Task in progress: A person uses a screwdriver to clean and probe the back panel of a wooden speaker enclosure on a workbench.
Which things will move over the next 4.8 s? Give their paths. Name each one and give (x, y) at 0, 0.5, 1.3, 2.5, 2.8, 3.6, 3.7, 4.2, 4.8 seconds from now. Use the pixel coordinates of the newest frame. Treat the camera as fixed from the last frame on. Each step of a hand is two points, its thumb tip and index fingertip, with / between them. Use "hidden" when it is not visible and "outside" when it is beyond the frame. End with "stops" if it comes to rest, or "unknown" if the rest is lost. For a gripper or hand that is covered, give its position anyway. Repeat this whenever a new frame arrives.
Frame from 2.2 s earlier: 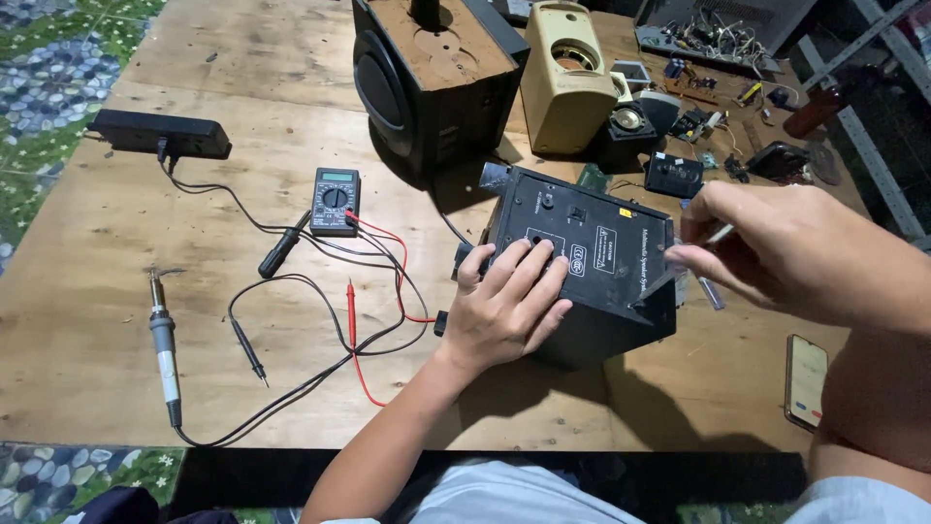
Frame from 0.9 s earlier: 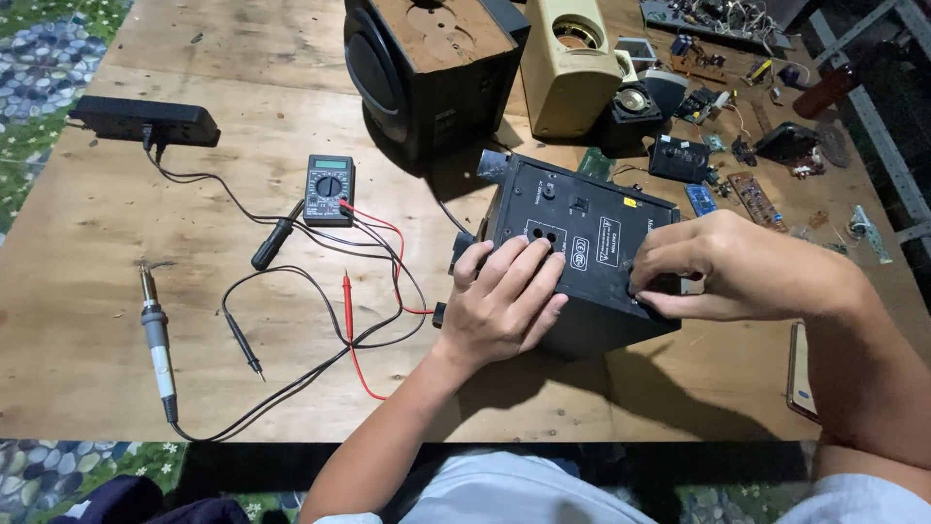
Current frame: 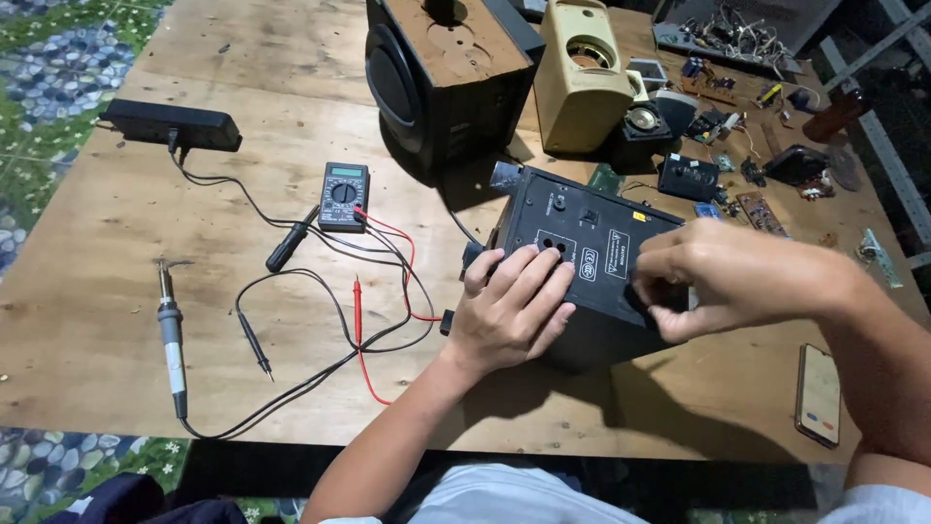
clear-handled screwdriver: hidden hidden hidden (790, 259) (762, 258) (765, 249) (764, 249) (758, 250) (749, 241)
left hand: (571, 306)/(568, 267) (569, 307)/(571, 265) (569, 304)/(569, 266) (591, 262)/(588, 221) (591, 262)/(588, 221) (613, 295)/(592, 255) (611, 299)/(592, 257) (607, 301)/(590, 256) (597, 284)/(588, 252)
right hand: (661, 315)/(658, 316) (720, 310)/(717, 311) (691, 337)/(682, 321) (846, 238)/(853, 218) (798, 231)/(806, 217) (743, 248)/(804, 190) (743, 247)/(803, 192) (725, 248)/(791, 198) (745, 237)/(784, 205)

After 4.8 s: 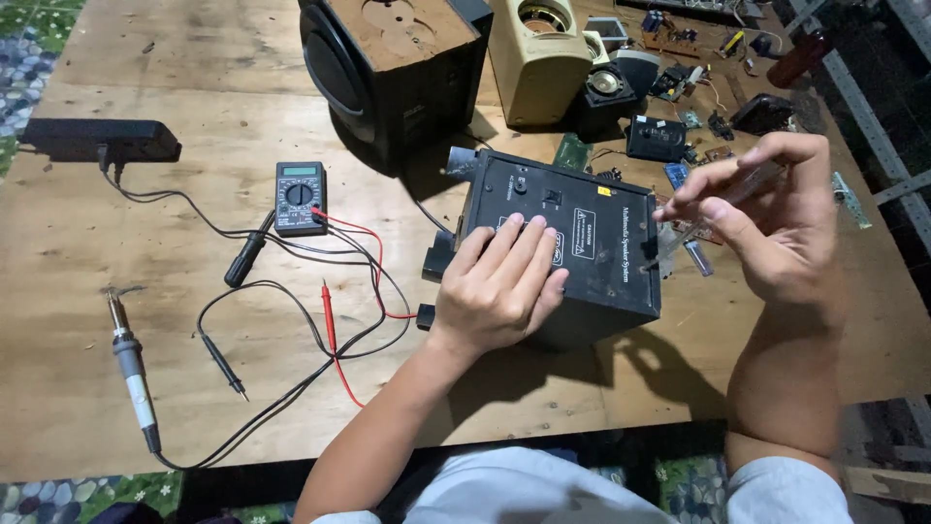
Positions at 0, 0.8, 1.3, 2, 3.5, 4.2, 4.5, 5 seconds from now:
clear-handled screwdriver: (713, 208) (684, 254) (720, 195) (708, 219) stops
right hand: (709, 203)/(745, 167) (804, 182)/(760, 235) (704, 157)/(720, 183) (718, 232)/(722, 225) (721, 241)/(708, 216) (717, 239)/(711, 214) (722, 242)/(707, 212) (704, 219)/(726, 199)

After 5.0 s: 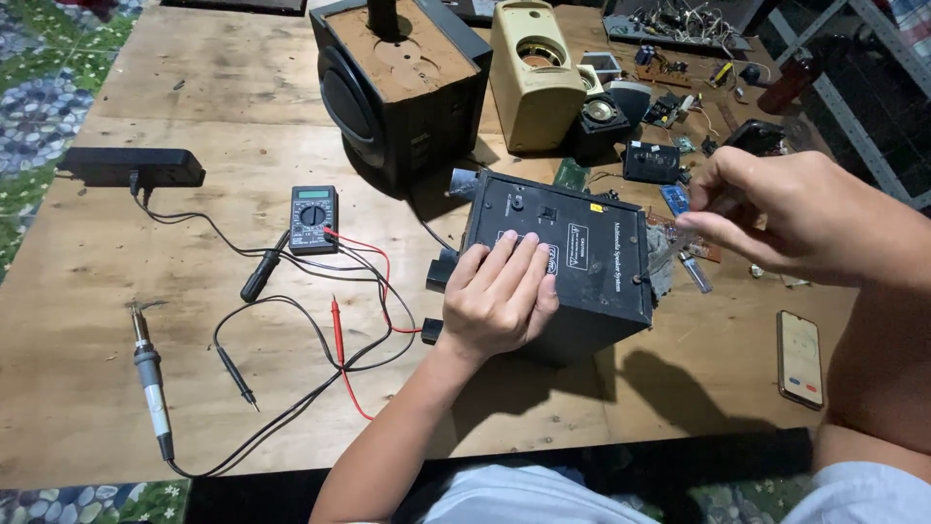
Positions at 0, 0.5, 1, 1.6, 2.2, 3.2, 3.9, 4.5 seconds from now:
right hand: (690, 233)/(709, 214) (707, 252)/(691, 222) (691, 246)/(702, 206) (704, 249)/(701, 223) (699, 238)/(707, 217) (700, 240)/(701, 216) (703, 249)/(697, 221) (697, 230)/(721, 204)

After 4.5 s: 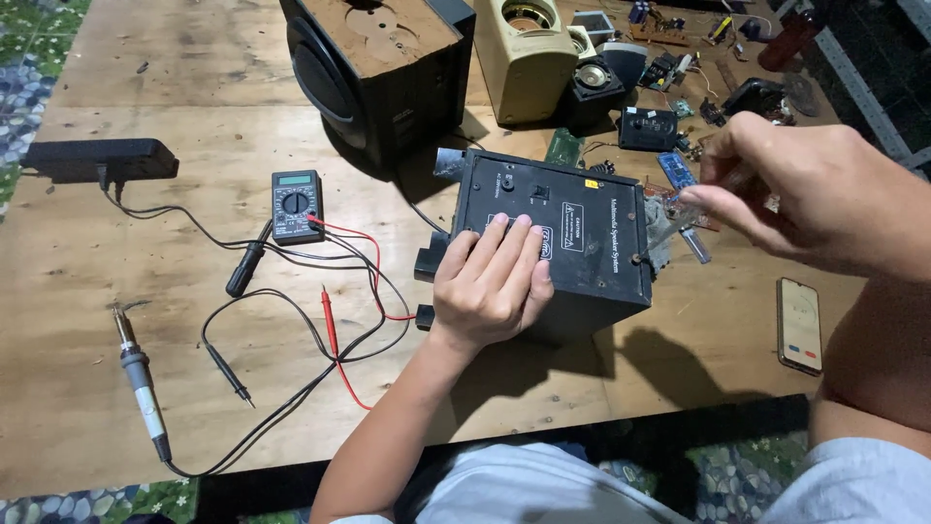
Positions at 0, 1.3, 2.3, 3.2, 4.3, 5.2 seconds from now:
clear-handled screwdriver: (688, 214) (695, 211) hidden hidden hidden (750, 189)
right hand: (697, 206)/(722, 177) (697, 235)/(689, 180) (633, 272)/(630, 255) (638, 272)/(646, 255) (649, 291)/(654, 304) (801, 143)/(775, 130)

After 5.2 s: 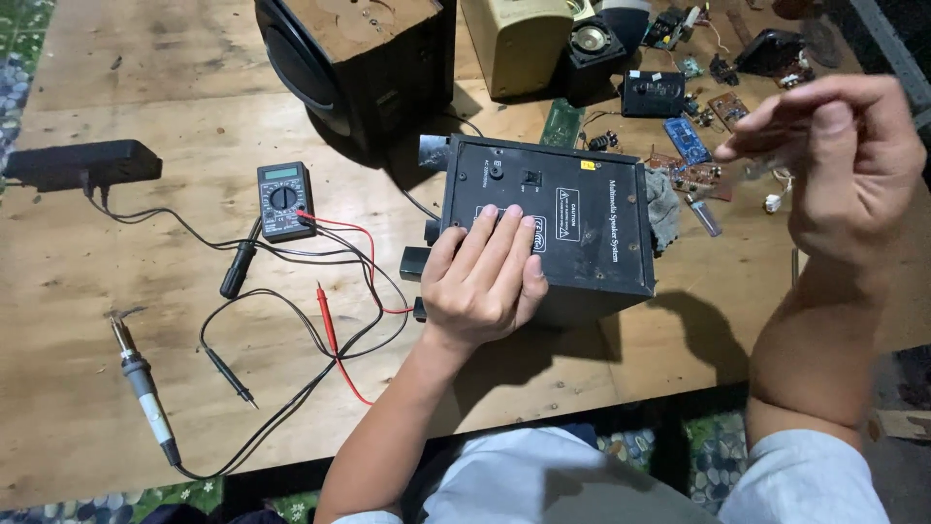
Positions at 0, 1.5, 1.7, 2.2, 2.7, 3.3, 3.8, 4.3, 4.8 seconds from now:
clear-handled screwdriver: (764, 164) (691, 154) (687, 153) (684, 152) (655, 180) (662, 167) (671, 179) (673, 174) (675, 168)
left hand: (533, 261)/(531, 223) (554, 279)/(542, 244) (559, 284)/(549, 250) (556, 294)/(554, 253) (552, 297)/(555, 255) (554, 299)/(557, 253) (561, 302)/(561, 255) stops
right hand: (823, 111)/(793, 97) (731, 83)/(710, 73) (734, 79)/(713, 70) (696, 75)/(696, 68) (788, 74)/(750, 151) (761, 40)/(714, 84) (795, 43)/(769, 134) (744, 84)/(746, 158) (759, 16)/(716, 97)

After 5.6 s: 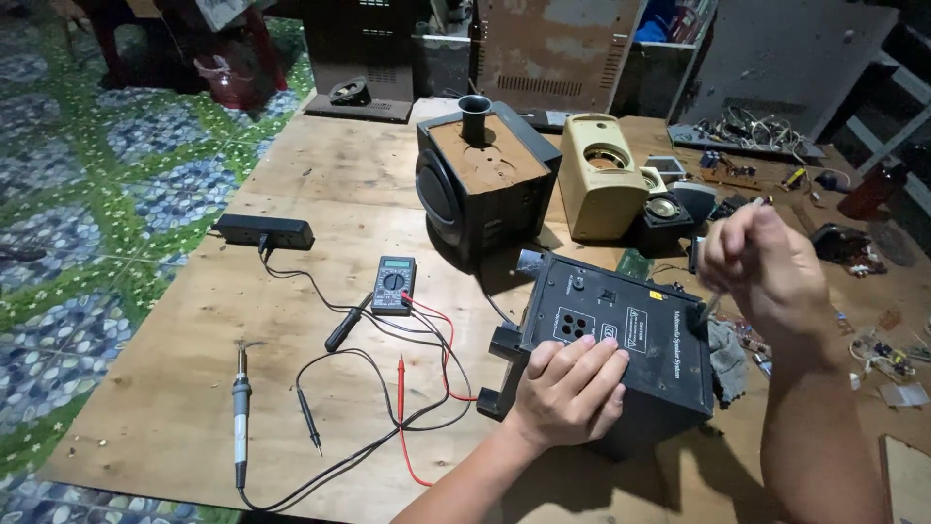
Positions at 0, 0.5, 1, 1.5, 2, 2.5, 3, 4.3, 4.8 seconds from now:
clear-handled screwdriver: (723, 291) (727, 294) (722, 300) (717, 308) (726, 290) (732, 287) hidden (744, 298) (746, 295)
right hand: (763, 209)/(733, 252) (787, 206)/(763, 236) (803, 238)/(805, 296) (756, 253)/(752, 296) (769, 211)/(729, 248) (775, 217)/(748, 251) (782, 255)/(790, 296) (741, 288)/(765, 277) (741, 322)/(743, 289)

